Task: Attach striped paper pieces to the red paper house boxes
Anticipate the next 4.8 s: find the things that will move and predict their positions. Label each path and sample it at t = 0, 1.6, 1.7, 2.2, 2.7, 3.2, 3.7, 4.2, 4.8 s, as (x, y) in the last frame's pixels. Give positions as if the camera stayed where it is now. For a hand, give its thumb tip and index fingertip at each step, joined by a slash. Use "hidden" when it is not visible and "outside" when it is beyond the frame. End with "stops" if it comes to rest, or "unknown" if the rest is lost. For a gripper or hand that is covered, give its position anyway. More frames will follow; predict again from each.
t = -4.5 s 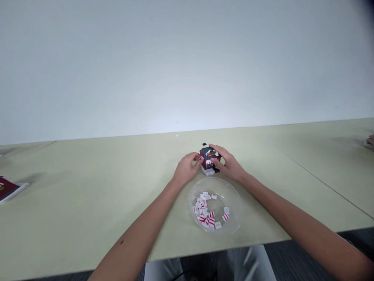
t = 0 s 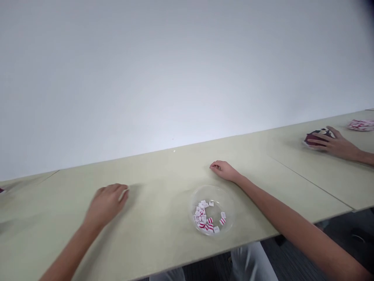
red paper house box: (317, 140) (296, 132) (279, 133) (204, 159) (193, 166) (190, 171) (192, 170) stops
red and white striped paper piece: hidden hidden (215, 182) (185, 168) (188, 167) (185, 168) (187, 169) (188, 168) (183, 169)
left hand: (125, 191)/(125, 191) (215, 192)/(217, 199) (214, 179)/(216, 186) (186, 165)/(186, 169) (190, 166)/(188, 166) (187, 167)/(188, 167) (189, 167)/(188, 168) (189, 168)/(189, 166) (188, 167)/(187, 169)
right hand: (212, 168)/(211, 170) (284, 131)/(298, 128) (273, 132)/(284, 128) (202, 159)/(207, 149) (194, 173)/(195, 158) (197, 172)/(197, 161) (197, 171)/(197, 158) stops

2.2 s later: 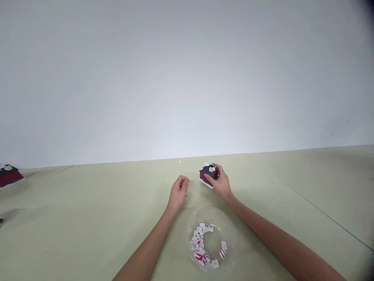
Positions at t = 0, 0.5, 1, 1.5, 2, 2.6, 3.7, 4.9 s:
red paper house box: (209, 176) (195, 183) (192, 188) (195, 187) (196, 186) (196, 186) (197, 184) (197, 183)
red and white striped paper piece: (188, 181) (191, 181) (188, 182) (190, 183) (192, 183) (186, 183) (193, 184) (194, 185)
left hand: (190, 178)/(189, 183) (194, 180)/(192, 180) (191, 181)/(191, 181) (192, 182)/(192, 183) (192, 182)/(193, 180) (192, 181)/(190, 183) (195, 184)/(194, 184) (197, 186)/(193, 186)
right hand: (208, 174)/(213, 164) (197, 189)/(200, 172) (201, 188)/(202, 175) (201, 187)/(202, 172) stops

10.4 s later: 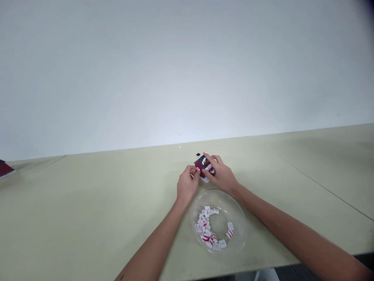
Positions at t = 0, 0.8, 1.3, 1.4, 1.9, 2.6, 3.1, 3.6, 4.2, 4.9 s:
left hand: (199, 171)/(198, 171) (198, 171)/(198, 170) (199, 171)/(198, 171) (199, 171)/(198, 171) (199, 171)/(198, 171) (198, 172)/(198, 171) (199, 172)/(198, 171) (199, 172)/(197, 171) (203, 173)/(193, 162) (205, 177)/(199, 159)

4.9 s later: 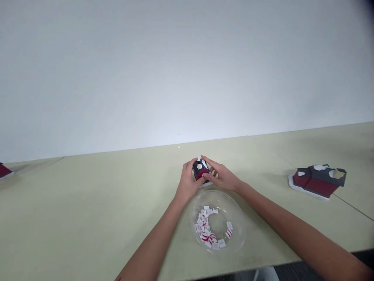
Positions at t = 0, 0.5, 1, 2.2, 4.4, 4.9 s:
red paper house box: (202, 170) (201, 170) (201, 172) (181, 175) hidden hidden
left hand: (204, 177)/(198, 159) (205, 177)/(196, 159) (204, 178)/(201, 162) (186, 175)/(181, 162) unknown
right hand: (205, 175)/(201, 157) (204, 176)/(201, 156) (203, 177)/(200, 163) (210, 171)/(206, 170) (321, 187)/(323, 181) (316, 189)/(324, 191)

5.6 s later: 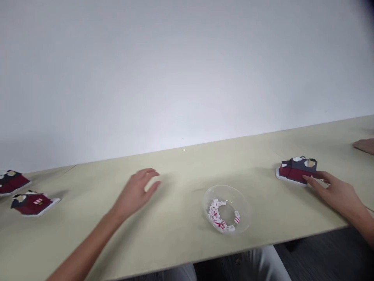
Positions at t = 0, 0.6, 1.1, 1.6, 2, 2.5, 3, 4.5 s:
red paper house box: (297, 170) (297, 173) (264, 167) (232, 161) (229, 165) (223, 164) (221, 168) (342, 151)
left hand: (156, 182)/(157, 175) (223, 208)/(218, 208) (221, 207)/(222, 208) (220, 206)/(222, 207) (220, 166)/(219, 167) (212, 167)/(212, 168) (213, 168)/(210, 167) (214, 164)/(209, 164)
right hand: (305, 182)/(310, 179) (299, 172)/(302, 161) (260, 166)/(267, 158) (229, 162)/(235, 149) (227, 166)/(228, 153) (223, 167)/(221, 153) (222, 170)/(220, 155) outside/(365, 180)

